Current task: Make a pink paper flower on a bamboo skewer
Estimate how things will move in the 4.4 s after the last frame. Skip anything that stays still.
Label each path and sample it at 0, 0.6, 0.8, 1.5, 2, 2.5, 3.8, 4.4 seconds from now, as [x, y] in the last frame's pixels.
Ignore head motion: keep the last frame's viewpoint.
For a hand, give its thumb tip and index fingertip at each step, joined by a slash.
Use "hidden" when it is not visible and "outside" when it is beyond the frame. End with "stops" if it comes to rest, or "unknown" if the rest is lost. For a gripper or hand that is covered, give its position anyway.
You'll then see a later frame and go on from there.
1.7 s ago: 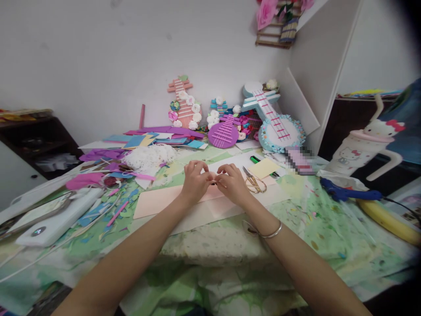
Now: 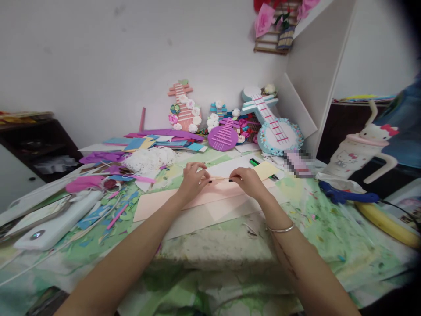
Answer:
bamboo skewer: [221, 178] [226, 177] [231, 176] [220, 177] [218, 177] [214, 180] [216, 171] [217, 169]
pale pink paper petal strip: [212, 180] [212, 180] [211, 179] [218, 185] [217, 186] [218, 187] [218, 191] [218, 188]
left hand: [210, 179]/[209, 179] [209, 180]/[207, 180] [208, 179]/[206, 179] [220, 191]/[218, 191] [220, 191]/[219, 190] [220, 192]/[218, 192] [218, 189]/[218, 185] [217, 182]/[214, 181]
right hand: [233, 178]/[231, 180] [238, 175]/[235, 178] [245, 173]/[241, 175] [223, 185]/[222, 184] [222, 185]/[222, 185] [222, 188]/[221, 188] [221, 189]/[224, 186] [221, 186]/[223, 184]

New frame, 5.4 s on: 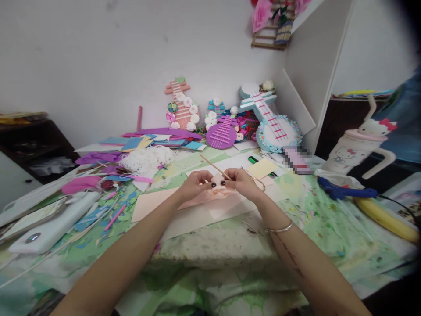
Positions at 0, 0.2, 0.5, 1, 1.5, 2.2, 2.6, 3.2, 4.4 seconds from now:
bamboo skewer: [215, 169] [215, 169] [212, 172] [215, 178] [214, 176] [216, 180] stops
right hand: [222, 183]/[225, 183] [220, 185]/[225, 184] [220, 181]/[221, 185] [227, 179]/[221, 179] [226, 178]/[212, 177] [225, 179]/[219, 181] [222, 180]/[220, 182] stops

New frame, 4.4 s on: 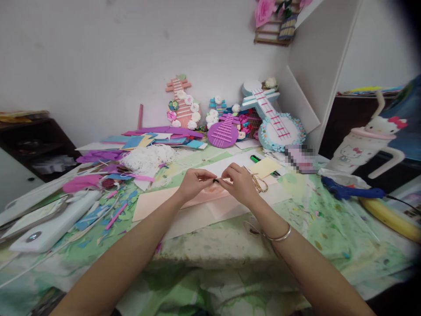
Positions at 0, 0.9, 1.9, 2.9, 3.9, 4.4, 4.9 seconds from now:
pale pink paper petal strip: [213, 186] [215, 180] [215, 177] stops

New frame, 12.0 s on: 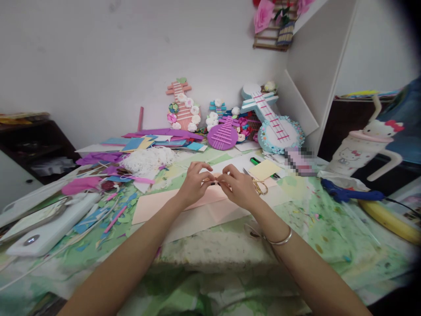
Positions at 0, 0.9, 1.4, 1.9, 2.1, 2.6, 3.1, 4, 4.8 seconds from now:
right hand: [222, 181]/[219, 180] [222, 181]/[218, 179] [222, 181]/[218, 180] [221, 181]/[218, 181] [221, 181]/[218, 181] [221, 182]/[218, 181] [221, 181]/[218, 181] [222, 181]/[218, 180] [232, 176]/[230, 177]

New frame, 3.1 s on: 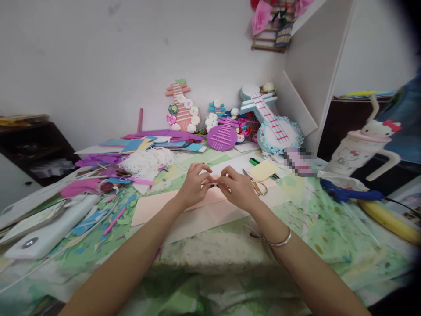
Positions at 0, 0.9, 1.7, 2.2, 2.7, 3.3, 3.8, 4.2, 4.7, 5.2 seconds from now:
bamboo skewer: [216, 180] [216, 180] [223, 179] [227, 176] [234, 174] [231, 164] [221, 170] [218, 178] [218, 182] [219, 182]
pale pink paper petal strip: [214, 178] [215, 179] [217, 178] [216, 178] [215, 180] [216, 179] [217, 187] stops
left hand: [210, 181]/[212, 184] [215, 182]/[216, 182] [213, 180]/[211, 181] [214, 181]/[211, 182] [213, 181]/[210, 182] [213, 178]/[212, 179] [220, 186]/[217, 183] stops
right hand: [221, 182]/[217, 181] [221, 182]/[217, 181] [231, 176]/[229, 178] [236, 173]/[233, 175] [245, 168]/[242, 171] [226, 176]/[224, 170] [223, 184]/[221, 181] [221, 184]/[221, 184] [225, 186]/[223, 183] [220, 186]/[221, 184]

